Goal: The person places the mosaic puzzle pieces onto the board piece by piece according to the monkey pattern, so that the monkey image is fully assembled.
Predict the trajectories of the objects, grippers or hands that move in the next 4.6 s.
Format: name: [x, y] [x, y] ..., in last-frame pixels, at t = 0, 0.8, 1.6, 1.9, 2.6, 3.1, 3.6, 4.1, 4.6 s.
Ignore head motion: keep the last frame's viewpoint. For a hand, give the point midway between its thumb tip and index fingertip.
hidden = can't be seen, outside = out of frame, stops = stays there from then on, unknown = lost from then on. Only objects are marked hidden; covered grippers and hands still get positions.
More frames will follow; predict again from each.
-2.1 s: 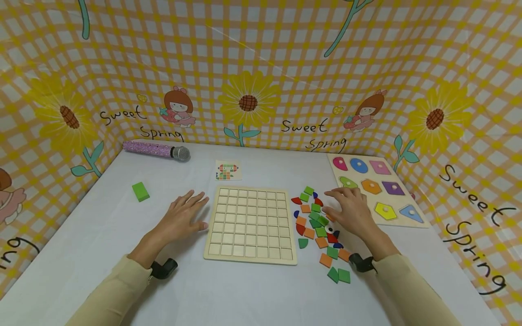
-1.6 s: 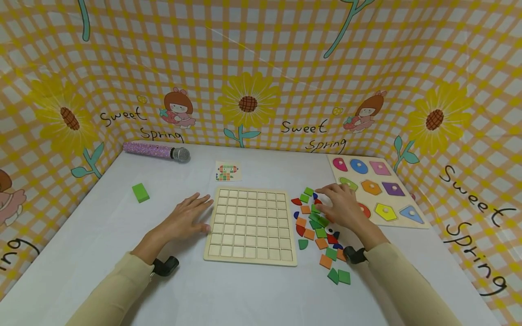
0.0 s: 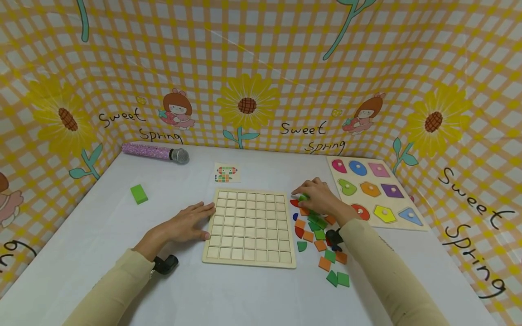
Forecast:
red quarter-circle tile: [294, 203] [296, 205] [296, 205] [295, 203] [271, 196] [247, 197] [232, 200] stops
right hand: [308, 199] [307, 203] [310, 204] [309, 202] [286, 196] [263, 197] [249, 201] stops

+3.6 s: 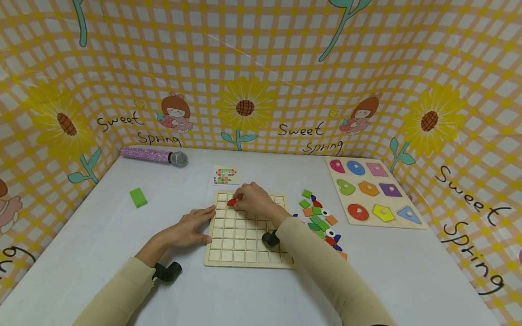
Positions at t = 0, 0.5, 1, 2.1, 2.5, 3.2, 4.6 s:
light green square tile: [307, 193] [307, 193] [307, 193] [307, 193] [307, 193] [307, 193] [272, 194]
right hand: [248, 202] [247, 205] [247, 204] [260, 193] [299, 187] [321, 192] [286, 195]

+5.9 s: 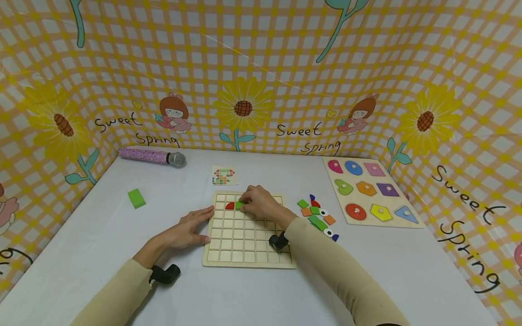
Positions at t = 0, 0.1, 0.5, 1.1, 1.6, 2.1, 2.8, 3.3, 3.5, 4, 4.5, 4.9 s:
light green square tile: [303, 204] [303, 204] [303, 204] [303, 204] [303, 204] [303, 203] [295, 202] [264, 201] [255, 202] [249, 205] stops
right hand: [253, 206] [253, 206] [255, 202] [292, 194] [311, 200] [316, 203] [310, 201] [278, 200] [269, 201] [263, 204] stops

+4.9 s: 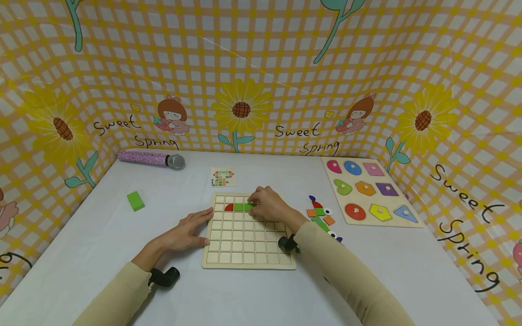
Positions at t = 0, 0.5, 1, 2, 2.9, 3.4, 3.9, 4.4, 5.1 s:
light green square tile: [320, 212] hidden hidden [318, 212] [317, 209] [317, 209] [302, 205] [266, 204] [258, 206]
right hand: [263, 206] [288, 200] [324, 205] [332, 211] [331, 207] [331, 209] [317, 206] [282, 204] [274, 206]

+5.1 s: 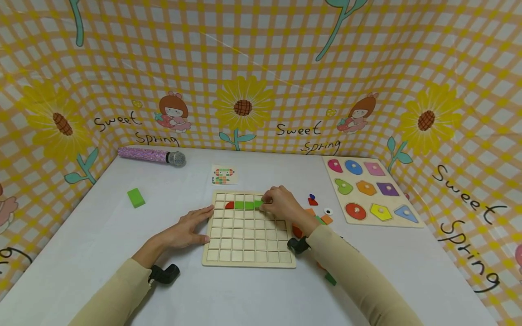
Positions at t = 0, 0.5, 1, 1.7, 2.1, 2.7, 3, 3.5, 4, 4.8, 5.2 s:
red quarter-circle tile: [312, 202] [312, 202] [312, 202] [312, 202] [312, 202] [311, 202] [311, 203] [305, 200] [273, 200] [268, 204] [268, 205]
right hand: [275, 204] [274, 206] [275, 206] [314, 196] [327, 201] [324, 203] [322, 204] [316, 200] [286, 202] [281, 206] [281, 206]

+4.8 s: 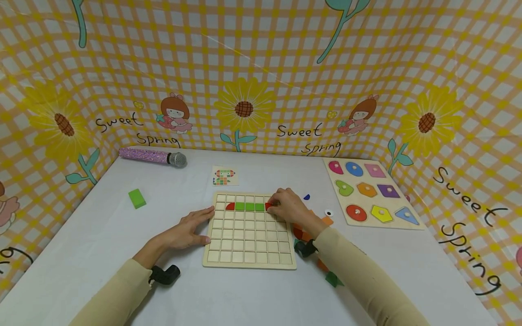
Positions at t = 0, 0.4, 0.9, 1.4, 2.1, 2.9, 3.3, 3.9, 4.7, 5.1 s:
small blue semicircle tile: [293, 218] [293, 218] [293, 218] [293, 218] [293, 217] [293, 215] [288, 212] [241, 208] [220, 207] [221, 211]
right hand: [281, 207] [281, 207] [280, 207] [289, 199] [304, 213] [307, 217] [301, 213] [256, 208] [236, 209] [236, 212]

